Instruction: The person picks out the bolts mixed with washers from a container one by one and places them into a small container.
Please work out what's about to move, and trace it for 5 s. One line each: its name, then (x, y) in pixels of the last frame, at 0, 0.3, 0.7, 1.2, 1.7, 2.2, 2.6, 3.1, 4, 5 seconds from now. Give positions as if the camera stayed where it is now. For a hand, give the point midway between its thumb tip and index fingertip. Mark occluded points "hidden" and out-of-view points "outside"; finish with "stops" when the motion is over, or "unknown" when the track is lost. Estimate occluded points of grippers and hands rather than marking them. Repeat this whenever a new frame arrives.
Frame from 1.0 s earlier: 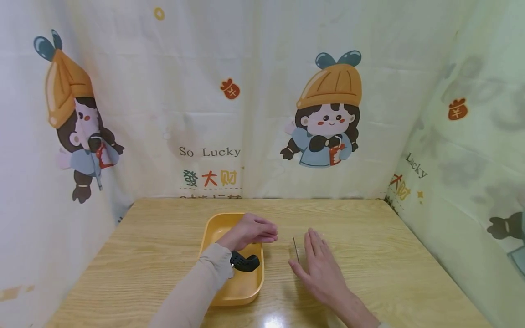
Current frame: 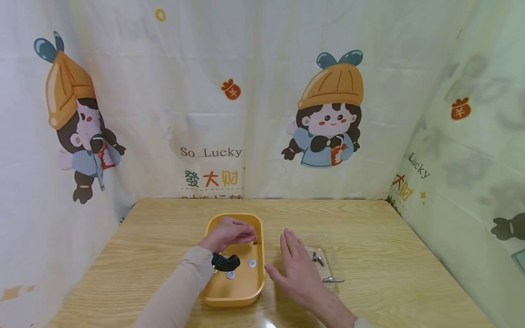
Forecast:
short silver socket-head bolt: (255, 242) (255, 242) (255, 242) (255, 242) (256, 243) (257, 247) (257, 248) (257, 246) (259, 236) (278, 237)
left hand: (253, 231) (250, 232) (249, 236) (252, 237) (255, 240) (256, 245) (257, 245) (257, 243) (260, 233) (281, 234)

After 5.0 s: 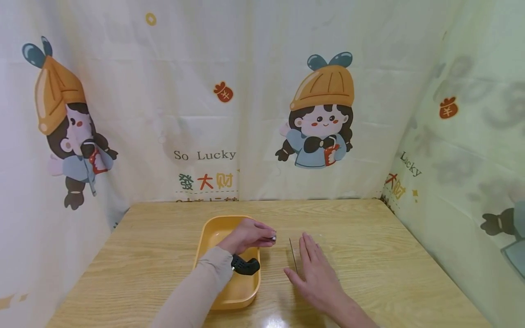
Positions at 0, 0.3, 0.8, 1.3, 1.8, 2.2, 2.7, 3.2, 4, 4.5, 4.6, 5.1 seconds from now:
short silver socket-head bolt: (272, 238) (280, 241) (290, 243) (300, 244) (302, 247) (300, 248) stops
left hand: (275, 235) (282, 238) (292, 240) (303, 242) (305, 243) (304, 243) (299, 239) (287, 234) (260, 230) (246, 230) (244, 230) (237, 234)
right hand: (294, 255) (302, 255) (312, 256) (315, 258) unknown

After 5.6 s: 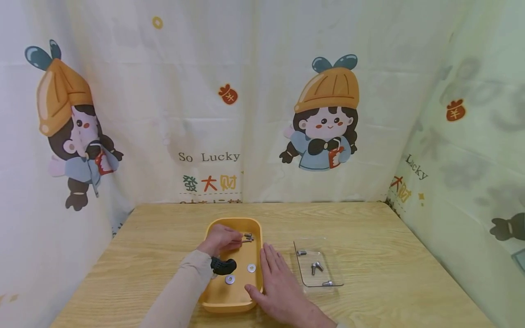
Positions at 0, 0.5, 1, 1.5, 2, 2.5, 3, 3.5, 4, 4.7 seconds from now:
silver bolt: (248, 237) (250, 239) (254, 242) (255, 246) hidden hidden hidden hidden hidden hidden
long thin silver bolt: (248, 241) (252, 243) (255, 248) (256, 250) (256, 253) (254, 253) stops
left hand: (241, 238) (247, 238) (253, 239) (255, 242) (256, 246) (253, 243) (253, 239) (257, 234) (267, 232) (285, 235)

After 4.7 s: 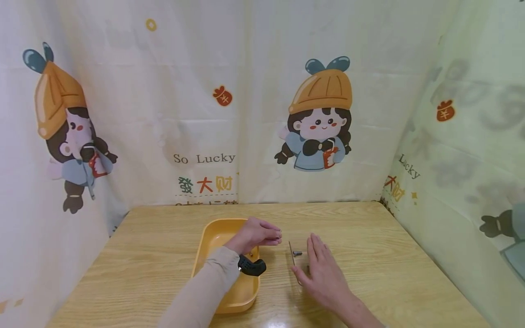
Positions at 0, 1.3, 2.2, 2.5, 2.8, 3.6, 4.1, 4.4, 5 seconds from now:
left hand: (280, 235) (301, 246) (298, 244) (293, 241) (289, 238) (268, 231) (254, 231) (247, 231) (241, 240)
right hand: (302, 255) (314, 259) unknown

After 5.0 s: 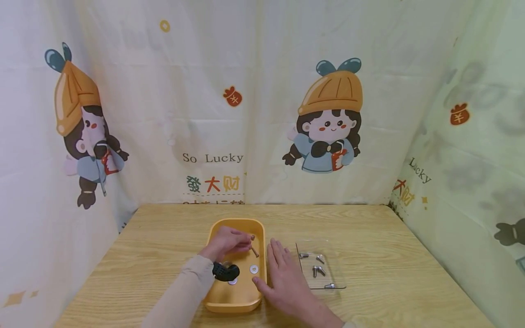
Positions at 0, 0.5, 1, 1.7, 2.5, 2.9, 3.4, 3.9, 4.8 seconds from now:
long thin silver bolt: (255, 252) (255, 252) (255, 252) (258, 252) (259, 253) (259, 253) (257, 249) (256, 244) (272, 239)
left hand: (248, 240) (249, 245) (251, 245) (256, 246) (259, 249) (259, 248) (257, 244) (257, 239) (273, 234)
right hand: (261, 264) (254, 270) stops

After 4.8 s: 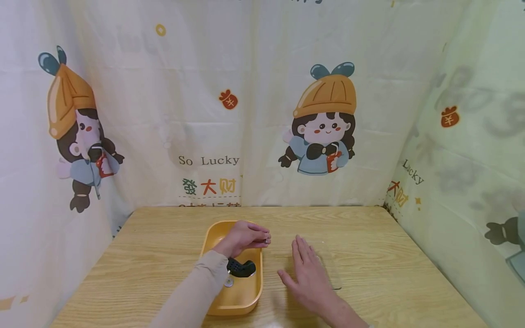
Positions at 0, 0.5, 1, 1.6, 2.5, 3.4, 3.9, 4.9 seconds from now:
long thin silver bolt: (267, 241) (281, 243) (297, 248) (305, 254) (304, 260) stops
left hand: (269, 236) (283, 238) (299, 243) (308, 248) (294, 243) (277, 239) (262, 234) (238, 239)
right hand: (287, 258) (303, 258) (313, 260) (316, 264) (315, 264) (296, 255) (280, 254) (253, 267)

